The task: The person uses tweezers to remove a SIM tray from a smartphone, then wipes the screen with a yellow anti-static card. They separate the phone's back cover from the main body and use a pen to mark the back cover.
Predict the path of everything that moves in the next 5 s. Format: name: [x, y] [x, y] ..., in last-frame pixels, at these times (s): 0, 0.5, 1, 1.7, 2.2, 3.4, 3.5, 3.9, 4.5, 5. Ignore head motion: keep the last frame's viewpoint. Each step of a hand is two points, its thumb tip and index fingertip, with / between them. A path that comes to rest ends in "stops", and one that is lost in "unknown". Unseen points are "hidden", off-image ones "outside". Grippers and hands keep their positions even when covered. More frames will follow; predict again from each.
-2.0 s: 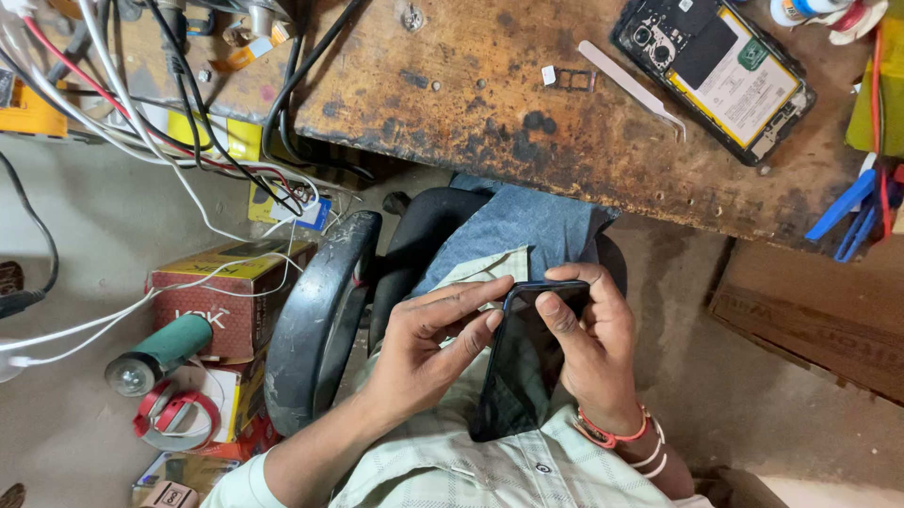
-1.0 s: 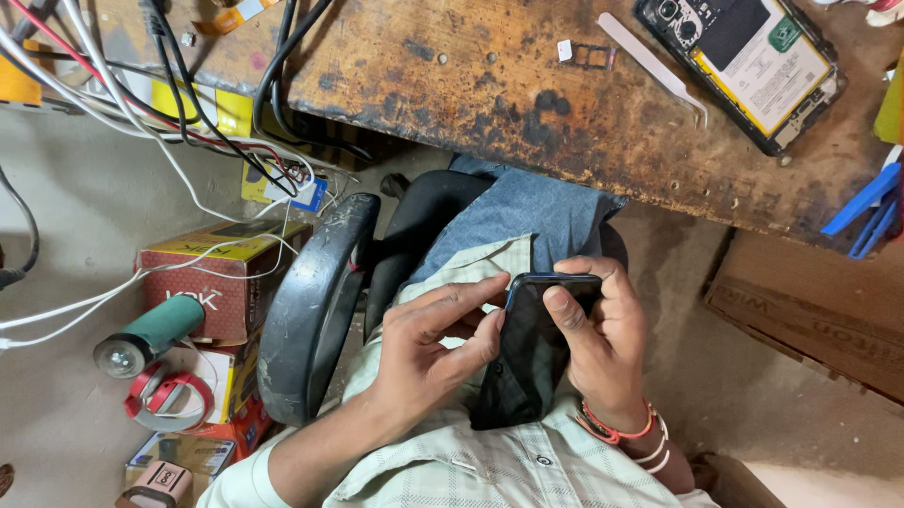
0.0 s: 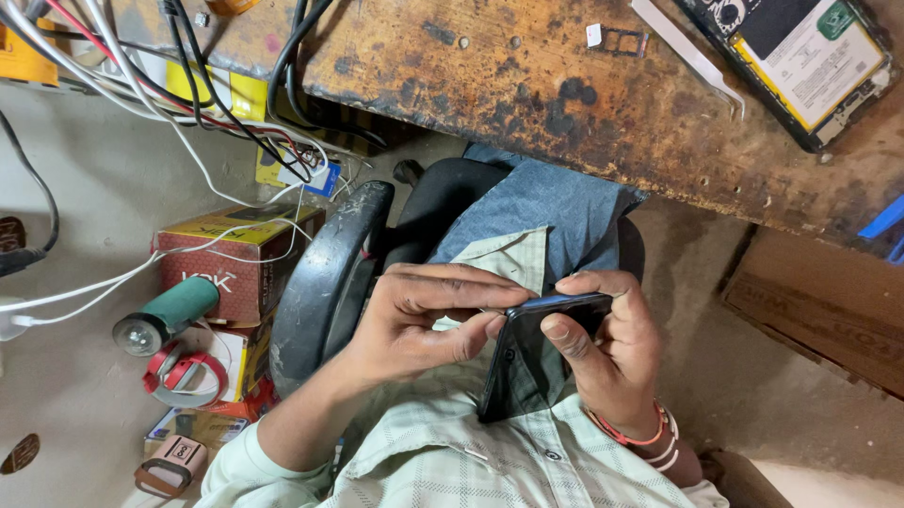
black Tecno smartphone: [530, 356] [518, 363] [502, 337] [595, 309] [613, 326] [558, 286] [545, 285] [536, 279] stops
left hand: [492, 327]/[517, 295] [474, 327]/[500, 311] [409, 315]/[468, 265] [471, 305]/[491, 271] [479, 316]/[496, 299] [530, 345]/[523, 231] [535, 358]/[525, 231] [535, 357]/[515, 236] [539, 355]/[506, 226] [539, 358]/[505, 235]
right hand: [553, 322]/[570, 284] [507, 359]/[563, 253] [528, 378]/[531, 320] [635, 305]/[689, 269] [660, 323]/[715, 290] [601, 283]/[617, 237] [603, 295]/[616, 241] [580, 300]/[602, 235] [571, 304]/[605, 233] [570, 304]/[603, 239]

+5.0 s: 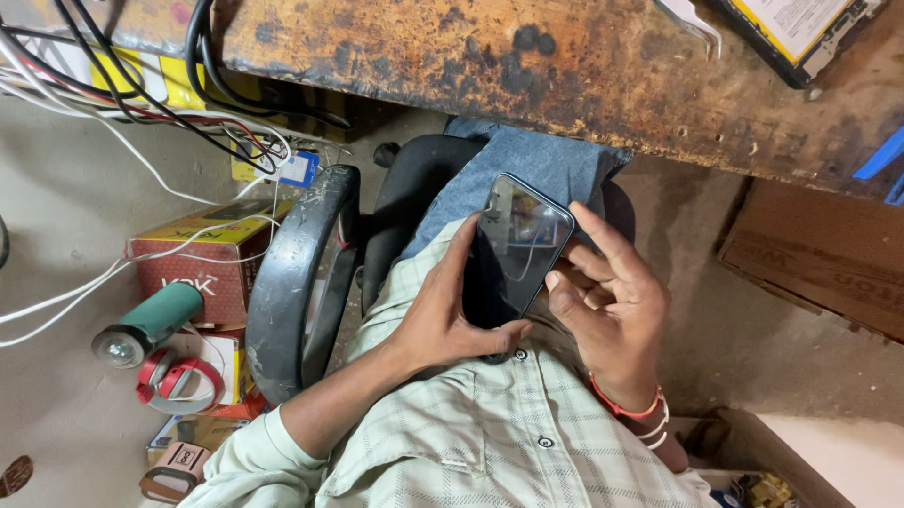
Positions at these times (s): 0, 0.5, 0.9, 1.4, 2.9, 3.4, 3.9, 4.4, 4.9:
black Tecno smartphone: [513, 254] [517, 265] [488, 300] [487, 332] [444, 212] [458, 225] [469, 234] [472, 234] [480, 241]
left hand: [522, 336]/[481, 211] [516, 343]/[484, 217] [469, 341]/[479, 239] [454, 359]/[488, 278] [495, 249]/[375, 132] [476, 257]/[406, 139] [486, 241]/[427, 140] [494, 245]/[427, 146] [499, 254]/[433, 153]
right hand: [550, 278]/[581, 207] [575, 281]/[591, 238] [570, 344]/[563, 292] [558, 355]/[560, 299] [499, 327]/[512, 268] [496, 321]/[524, 233] [507, 322]/[509, 243] [503, 320]/[502, 256] [502, 308]/[509, 254]

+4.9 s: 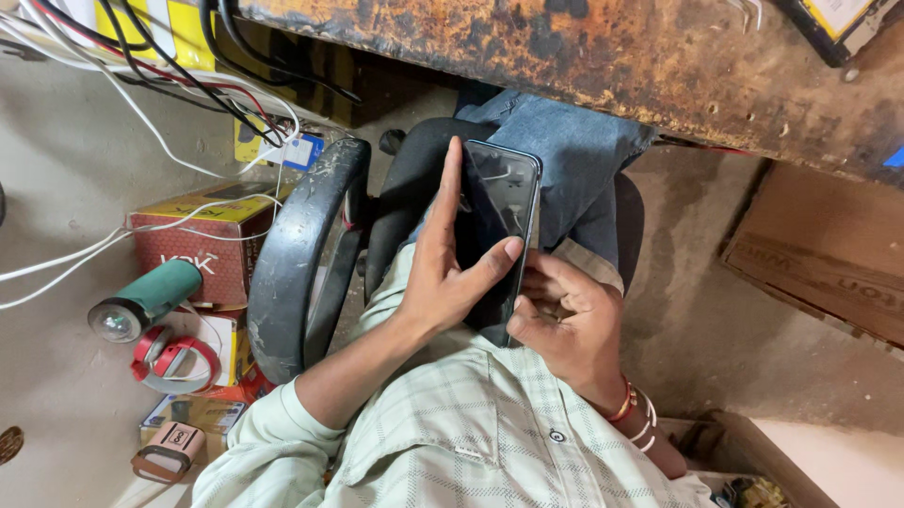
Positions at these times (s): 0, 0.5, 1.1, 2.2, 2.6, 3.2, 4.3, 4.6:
black Tecno smartphone: [494, 233] [523, 256] [445, 203] [437, 200] [403, 204] [392, 194] [378, 179] [369, 170]
phone back cover with blue rim: hidden hidden [471, 189] [473, 192] [472, 177] [512, 148] [529, 1] outside
left hand: [515, 246]/[453, 140] [533, 319]/[496, 170] [488, 235]/[385, 115] [470, 221]/[373, 93] [379, 233]/[424, 148] [335, 221]/[402, 168] [317, 196]/[405, 57] [310, 191]/[392, 45]
right hand: [513, 302]/[522, 249] [549, 282]/[584, 204] [514, 320]/[514, 265] [504, 305]/[511, 250] [526, 302]/[540, 232] [586, 276]/[598, 209] [628, 116]/[623, 69] [602, 72]/[611, 38]

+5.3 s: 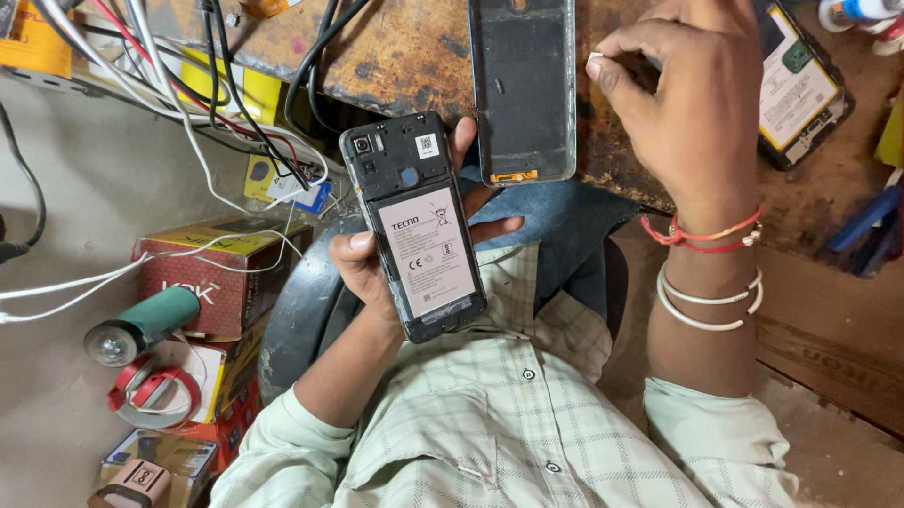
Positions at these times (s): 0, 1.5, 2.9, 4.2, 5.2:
black Tecno smartphone: [414, 227] [468, 232] [499, 241] [486, 170] [522, 249]
small white SIM card: [595, 58] [572, 16] stops
left hand: [364, 244]/[432, 124] [474, 253]/[429, 113] [538, 280]/[478, 162] [410, 94]/[528, 105] [486, 199]/[572, 180]
right hand: [605, 66]/[617, 56] [548, 281]/[570, 234] [614, 347]/[635, 318] [697, 335]/[734, 301] [580, 214]/[618, 179]

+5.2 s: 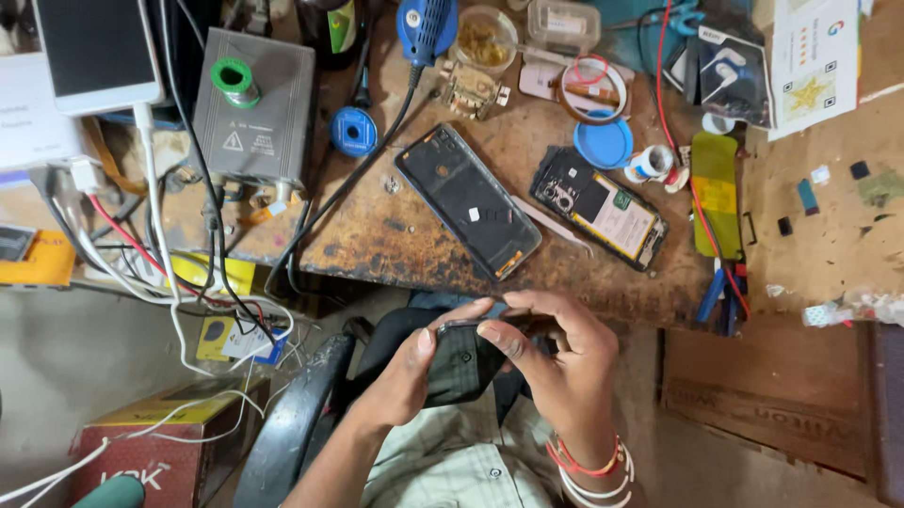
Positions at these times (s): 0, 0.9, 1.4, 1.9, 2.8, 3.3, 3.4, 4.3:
black Tecno smartphone: [460, 361] [451, 356] [407, 319] [515, 329] [525, 335] [527, 336] [524, 338] [530, 346]
left hand: [427, 331]/[488, 306] [395, 315]/[459, 283] [313, 316]/[369, 243] [416, 323]/[427, 310] [417, 316]/[427, 294] [419, 314]/[428, 294] [418, 315]/[428, 293] [417, 313]/[426, 313]
right hand: [493, 329]/[511, 302] [514, 335]/[518, 291] [450, 351]/[455, 319] [569, 322]/[601, 274] [579, 329]/[620, 289] [582, 333]/[626, 293] [581, 335]/[624, 294] [584, 346]/[633, 295]

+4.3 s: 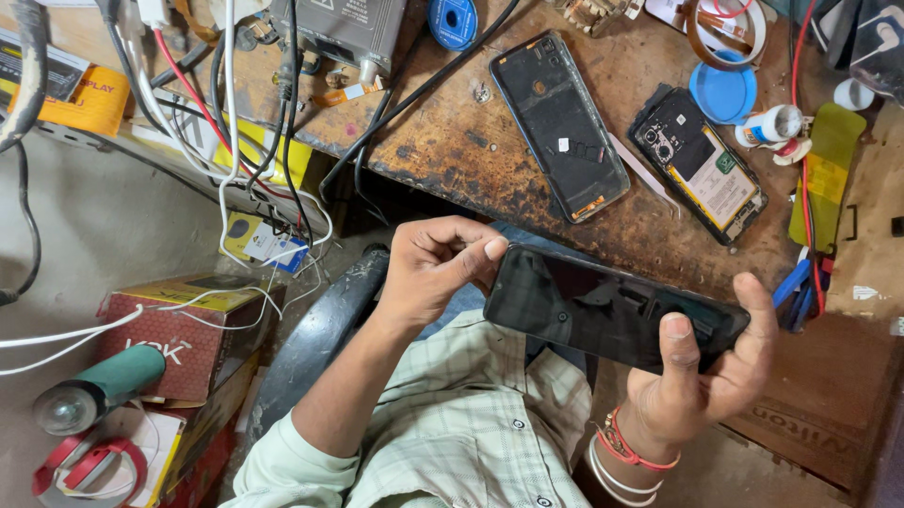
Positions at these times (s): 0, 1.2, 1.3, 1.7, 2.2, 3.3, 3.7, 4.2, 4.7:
black Tecno smartphone: [613, 310] [515, 211] [502, 208] [498, 212] [501, 210] [530, 117] [510, 160] [521, 184] [517, 180]
yellow and black anti-static card: [825, 176] [825, 176] [825, 176] [825, 176] [860, 172] outside [868, 205] [817, 84] [848, 118]
left hand: [490, 248]/[496, 250] [519, 236]/[528, 208] [508, 233]/[510, 206] [506, 234]/[509, 205] [509, 231]/[512, 205] [544, 143]/[542, 118] [442, 144]/[546, 141] [458, 162]/[557, 174] [452, 159]/[552, 170]
right hand: [680, 324]/[751, 282] [580, 298]/[601, 278] [722, 268]/[729, 248] [801, 212]/[830, 215] [800, 204]/[829, 223] outside [695, 229]/[719, 220] [636, 117]/[652, 109] [648, 155]/[687, 112]

